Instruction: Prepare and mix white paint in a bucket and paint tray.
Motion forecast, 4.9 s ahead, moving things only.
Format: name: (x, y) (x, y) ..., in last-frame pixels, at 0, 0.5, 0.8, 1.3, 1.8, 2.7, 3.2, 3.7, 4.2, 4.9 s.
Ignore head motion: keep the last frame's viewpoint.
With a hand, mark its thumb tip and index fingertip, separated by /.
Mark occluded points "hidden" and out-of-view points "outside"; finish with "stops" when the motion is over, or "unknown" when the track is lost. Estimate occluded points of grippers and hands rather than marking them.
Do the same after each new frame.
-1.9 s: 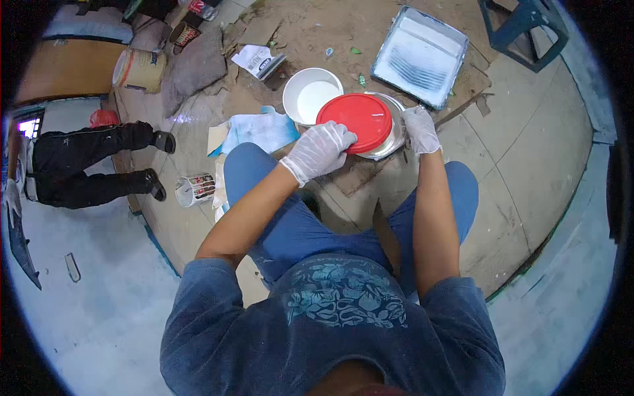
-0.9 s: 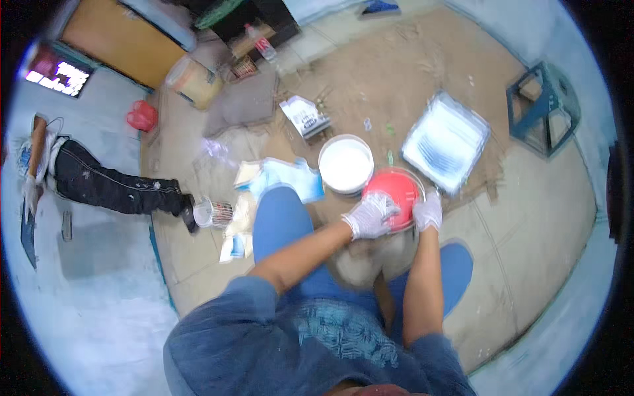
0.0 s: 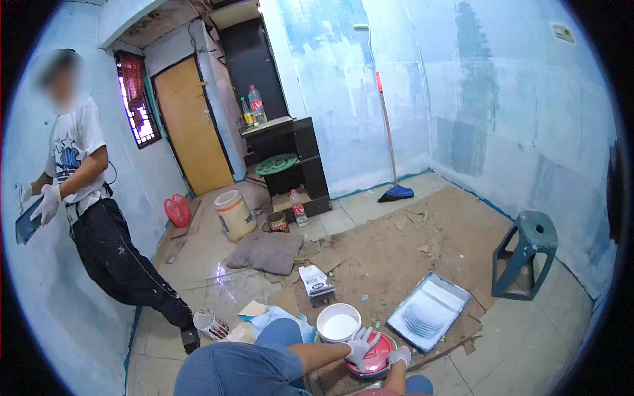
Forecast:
red plastic lid: (373, 352) (375, 358) (373, 358) (371, 335) (370, 332) (352, 334) (352, 334) (352, 334) (352, 334) (359, 332)
blue and red labelled paint pail: (371, 364) (371, 364) (371, 364) (371, 364) (371, 364) (371, 364) (371, 364) (371, 364) (371, 364) (369, 346)
thin paint-stained stirring stick: (213, 312) (213, 312) (213, 312) (213, 312) (213, 312) (213, 312) (214, 310) (173, 301) (296, 276) (316, 298)
left hand: (360, 369)/(379, 332) (363, 376)/(378, 343) (368, 361)/(373, 343) (381, 339)/(379, 320) (378, 333)/(376, 315) (225, 339)/(223, 339) (215, 310)/(209, 303) (167, 298)/(169, 298) (287, 271)/(289, 270) (311, 317)/(314, 320)
right hand: (392, 355)/(397, 354) (393, 359)/(398, 357) (392, 359)/(395, 359) (393, 341)/(398, 341) (390, 338)/(392, 341) (375, 321)/(372, 326) (360, 326)/(357, 332) (356, 326)/(354, 330) (364, 325)/(360, 331) (365, 323)/(360, 328)

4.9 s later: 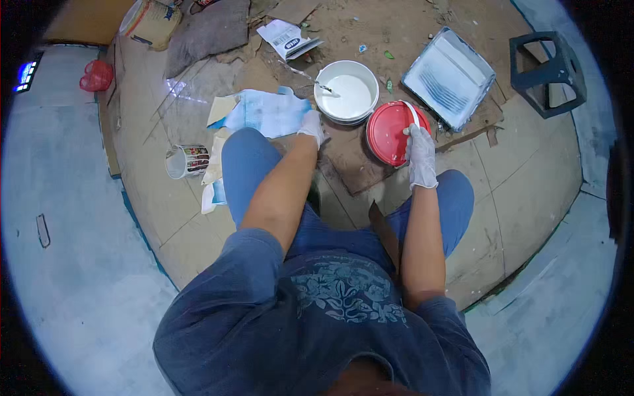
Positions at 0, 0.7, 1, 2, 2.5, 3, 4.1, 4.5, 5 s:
red plastic lid: (398, 133) (398, 129) (408, 129) (541, 364) (521, 378) outside (36, 169) hidden hidden
blue and red labelled paint pail: (394, 136) (393, 134) (399, 139) (512, 306) (509, 296) (316, 322) (81, 159) (46, 92) hidden
open white and blue bucket: (346, 93) (349, 88) (335, 89) (96, 372) outside hidden (78, 285) (46, 204) (39, 140)
thin paint-stained stirring stick: (308, 77) (333, 75) (318, 71) (69, 348) (155, 393) (168, 391) (70, 273) (43, 194) (38, 134)
left hand: (309, 108)/(315, 112) (339, 77)/(340, 76) (331, 79)/(327, 72) (100, 372)/(105, 368) outside/(183, 394) (191, 395)/(189, 391) (78, 279)/(85, 281) (47, 206)/(52, 210) (39, 143)/(42, 146)

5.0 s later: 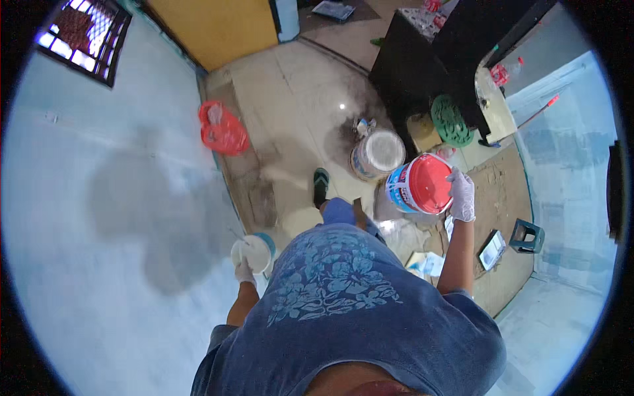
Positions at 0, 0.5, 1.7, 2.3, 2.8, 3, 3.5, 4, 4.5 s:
red plastic lid: (432, 183) (373, 35) outside outside outside outside outside outside outside
blue and red labelled paint pail: (416, 186) (361, 38) outside outside outside outside outside outside outside
open white and blue bucket: (254, 253) (229, 172) outside outside outside outside outside outside outside
thin paint-stained stirring stick: (241, 240) (224, 157) outside outside outside outside outside outside outside
left hand: (242, 255)/(247, 259) (219, 166)/(222, 180) outside/(274, 0) outside outside outside outside outside outside
right hand: (456, 167)/(451, 177) (389, 24)/(387, 31) outside outside outside outside outside outside outside

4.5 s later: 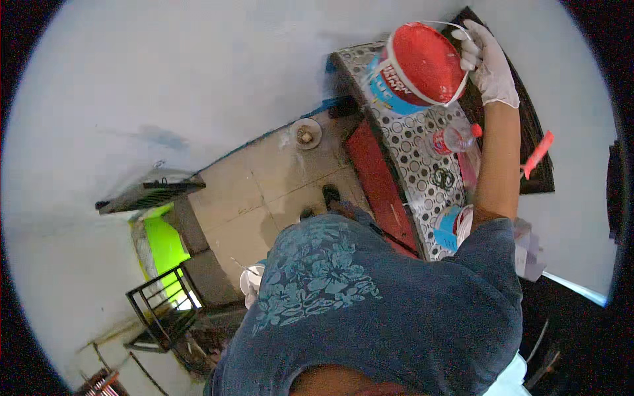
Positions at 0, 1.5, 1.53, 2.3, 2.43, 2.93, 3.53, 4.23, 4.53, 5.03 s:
red plastic lid: (427, 63) (455, 60) (452, 58) hidden hidden hidden hidden hidden hidden hidden
blue and red labelled paint pail: (408, 76) (438, 72) (435, 70) hidden hidden hidden hidden hidden hidden hidden
open white and blue bucket: (253, 280) (292, 291) (293, 295) (316, 323) (315, 324) (301, 327) (298, 348) (261, 374) (234, 380) (217, 377)
thin paint-stained stirring stick: (244, 267) (272, 291) (274, 294) (305, 327) (308, 330) (302, 335) (300, 350) (262, 373) (235, 379) (213, 373)
left hand: (242, 275)/(251, 280) (289, 301)/(298, 302) (291, 303)/(300, 303) (318, 325)/(325, 319) (318, 328)/(325, 320) (312, 332)/(313, 324) (307, 347)/(309, 339) (268, 374)/(271, 370) (242, 382)/(246, 379) (221, 377)/(225, 375)
right hand: (471, 27)/(461, 33) (404, 6)/outside (395, 2)/outside (257, 164)/(265, 162) (239, 171)/(246, 169) (154, 268)/(154, 266) (184, 284)/(185, 280) (158, 360)/(151, 359) (158, 363)/(150, 362) (195, 367)/(197, 364)

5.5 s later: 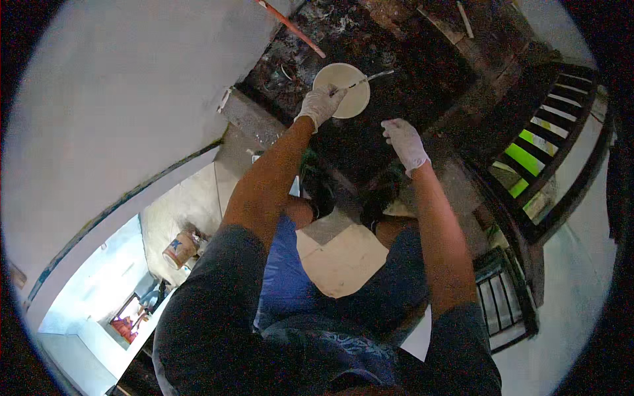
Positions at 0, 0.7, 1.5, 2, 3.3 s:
open white and blue bucket: (341, 90) (324, 77) (317, 74) (325, 74) (321, 81)
thin paint-stained stirring stick: (365, 80) (334, 78) (345, 74) stops
orange water hose: (293, 29) (293, 29) (259, 29) (280, 31) (267, 28)
left hand: (344, 92)/(335, 92) (325, 79)/(324, 79) (275, 39)/(270, 39) (299, 49)/(297, 49) outside
right hand: (384, 127)/(384, 128) (335, 74)/(341, 75) (327, 93)/(331, 92) (329, 86)/(335, 84) (328, 126)/(336, 119)

